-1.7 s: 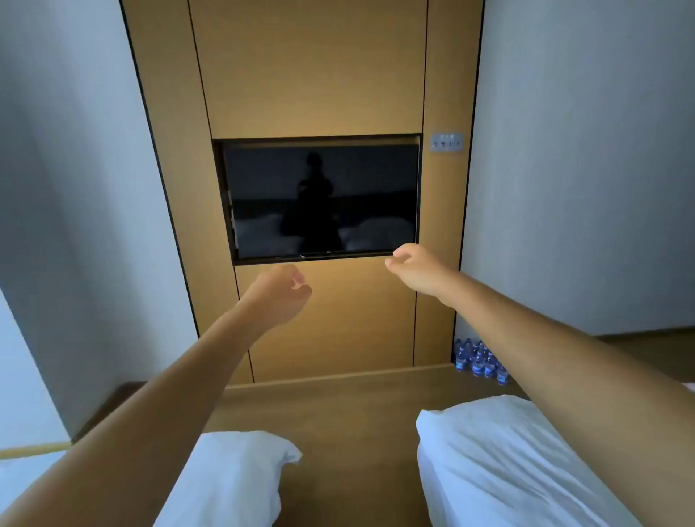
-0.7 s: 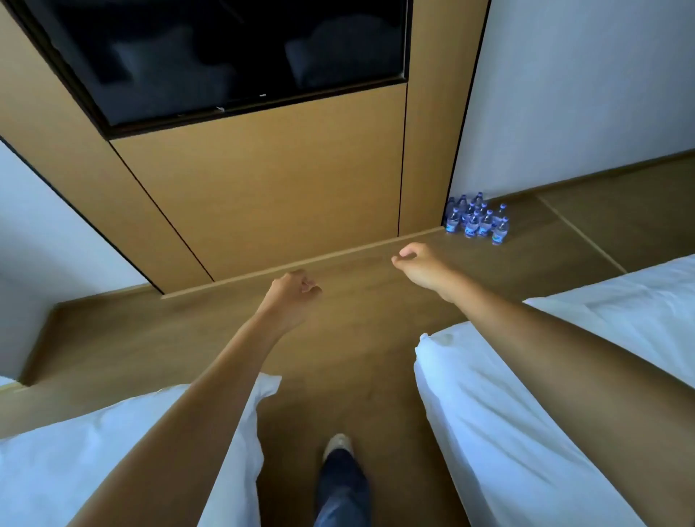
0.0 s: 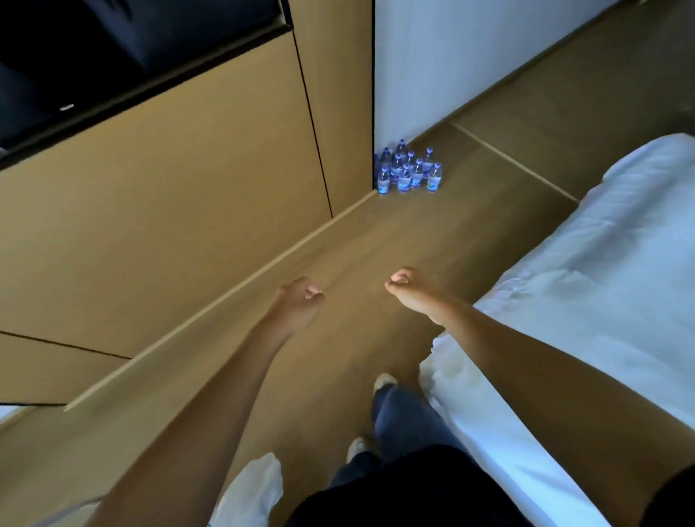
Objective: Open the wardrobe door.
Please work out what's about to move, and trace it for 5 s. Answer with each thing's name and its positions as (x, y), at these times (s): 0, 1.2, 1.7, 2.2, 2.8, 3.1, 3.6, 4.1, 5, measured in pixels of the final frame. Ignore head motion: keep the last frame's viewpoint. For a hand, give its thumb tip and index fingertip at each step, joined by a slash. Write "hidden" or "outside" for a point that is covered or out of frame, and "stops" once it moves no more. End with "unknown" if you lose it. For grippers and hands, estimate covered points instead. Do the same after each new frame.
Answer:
left hand: (317, 294)/(318, 293) (499, 63)/(498, 69) (553, 20)/(551, 27) outside outside outside outside outside outside
right hand: (387, 282)/(392, 279) (554, 81)/(548, 96) (597, 40)/(588, 51) outside/(677, 5) outside outside outside outside outside

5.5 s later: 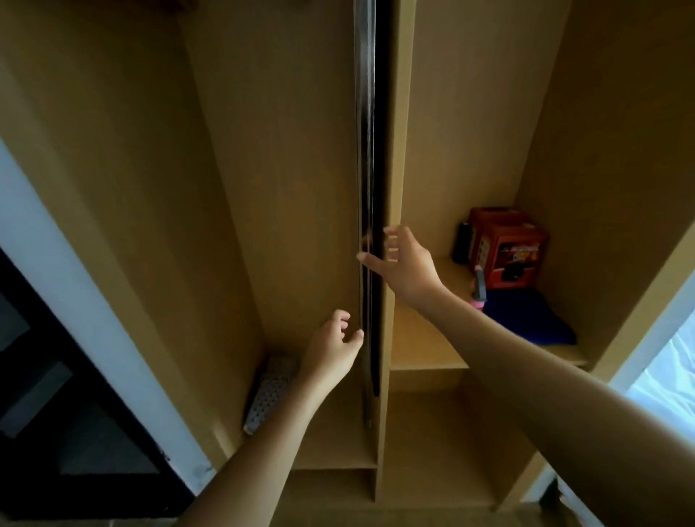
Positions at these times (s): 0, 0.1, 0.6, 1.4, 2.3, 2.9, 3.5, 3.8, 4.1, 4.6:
full-length framed mirror door: (367, 196) (367, 196) (369, 171) (364, 175) (384, 214) (392, 231) (398, 217) (407, 207) (421, 201) (411, 180)
left hand: (360, 326)/(349, 312) (364, 307)/(349, 291) (376, 275)/(353, 270) (377, 288)/(366, 293) (391, 339)/(375, 348) (400, 369)/(380, 382) (422, 374)/(401, 387) (456, 367)/(432, 374) (479, 358)/(464, 364) (500, 329)/(485, 342)
right hand: (360, 250)/(386, 226) (357, 227)/(383, 200) (354, 166)/(365, 158) (361, 180)/(371, 157) (375, 214)/(378, 201) (386, 234)/(394, 203) (409, 238)/(414, 218) (447, 236)/(447, 240) (496, 226)/(524, 243) (525, 207)/(531, 220)

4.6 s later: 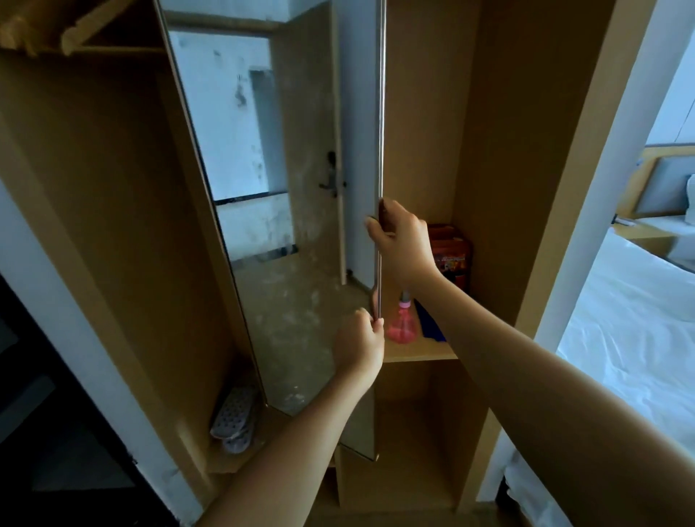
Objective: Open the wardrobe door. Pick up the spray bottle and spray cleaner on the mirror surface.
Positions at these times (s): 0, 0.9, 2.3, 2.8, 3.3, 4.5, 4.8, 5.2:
full-length framed mirror door: (295, 201) (288, 184) (297, 182) (299, 180) (301, 171) (300, 231) stops
left hand: (379, 313)/(371, 324) (387, 281)/(381, 289) (266, 283)/(250, 219) (268, 274)/(251, 218) (272, 267)/(256, 211) (291, 276)/(280, 247) (336, 304)/(326, 274) (402, 319)/(389, 294)
right hand: (369, 219)/(377, 227) (384, 202)/(385, 197) (317, 252)/(344, 193) (320, 246)/(345, 193) (322, 237)/(345, 188) (364, 264)/(369, 229) (398, 294)/(406, 263) (449, 308)/(455, 279)

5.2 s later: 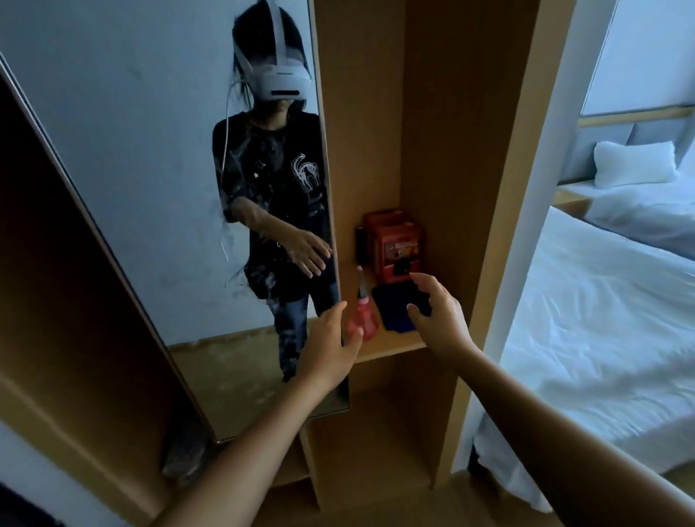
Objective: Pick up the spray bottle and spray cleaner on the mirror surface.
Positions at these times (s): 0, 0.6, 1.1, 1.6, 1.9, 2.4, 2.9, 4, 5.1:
pink spray bottle: (363, 313) (363, 313) (365, 308) (362, 312) (361, 315) (372, 310) (390, 281) (227, 325) (41, 146)
left hand: (361, 324)/(345, 297) (388, 327)/(368, 309) (381, 315)/(363, 301) (378, 320)/(365, 303) (376, 324)/(368, 317) (393, 313)/(379, 310) (420, 295)/(399, 289) (274, 366)/(251, 329) (65, 192)/(45, 160)
right hand: (411, 305)/(413, 272) (415, 299)/(416, 275) (381, 298)/(383, 276) (364, 301)/(362, 285) (356, 303)/(352, 281) (363, 298)/(363, 280) (379, 258)/(379, 247) (173, 298)/(189, 268) outside

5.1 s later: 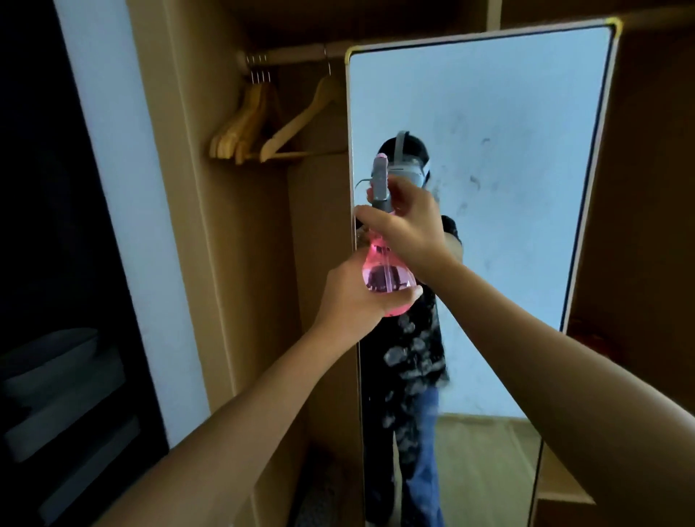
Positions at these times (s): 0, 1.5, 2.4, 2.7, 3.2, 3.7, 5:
pink spray bottle: (387, 250) (432, 233) (467, 238) (491, 230) (534, 222) (562, 225) (595, 302)
left hand: (419, 289)/(400, 262) (468, 270)/(450, 247) (500, 275)/(485, 257) (525, 266)/(507, 244) (570, 261)/(552, 238) (608, 259)/(575, 234) (637, 344)/(608, 310)
right hand: (357, 210)/(373, 208) (407, 190)/(419, 191) (448, 200)/(460, 197) (472, 186)/(477, 186) (506, 176)/(511, 172) (534, 175)/(541, 169) (560, 249)/(571, 244)

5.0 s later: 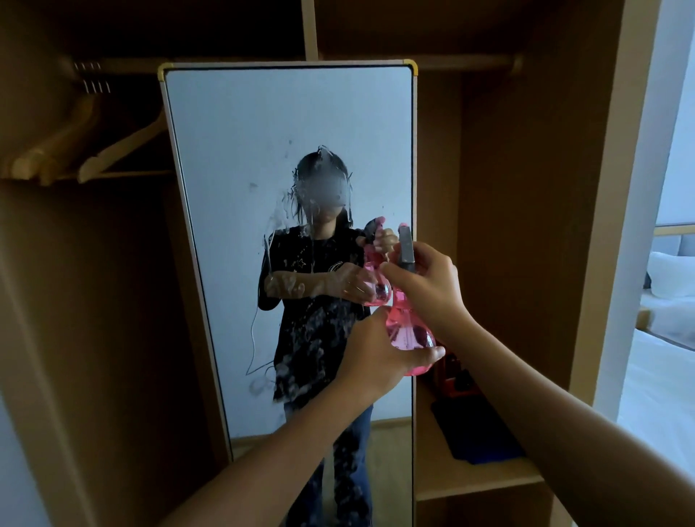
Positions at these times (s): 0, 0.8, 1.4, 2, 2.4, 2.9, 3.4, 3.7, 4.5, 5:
pink spray bottle: (408, 315) (374, 343) (330, 351) (285, 361) (249, 373) (225, 410) (229, 446) (243, 457) (302, 456) (338, 453)
left hand: (441, 351)/(419, 322) (408, 380)/(386, 348) (364, 389)/(346, 365) (320, 397)/(307, 379) (283, 410)/(273, 386) (256, 445)/(248, 426) (260, 485)/(250, 467) (273, 497)/(260, 472) (336, 502)/(322, 462) (374, 498)/(358, 461)
right hand: (380, 266)/(388, 261) (343, 301)/(354, 295) (300, 313)/(310, 306) (257, 323)/(268, 313) (216, 339)/(229, 326) (195, 373)/(205, 358) (200, 408)/(211, 397) (214, 420)/(226, 411) (274, 414)/(287, 404) (312, 410)/(324, 401)

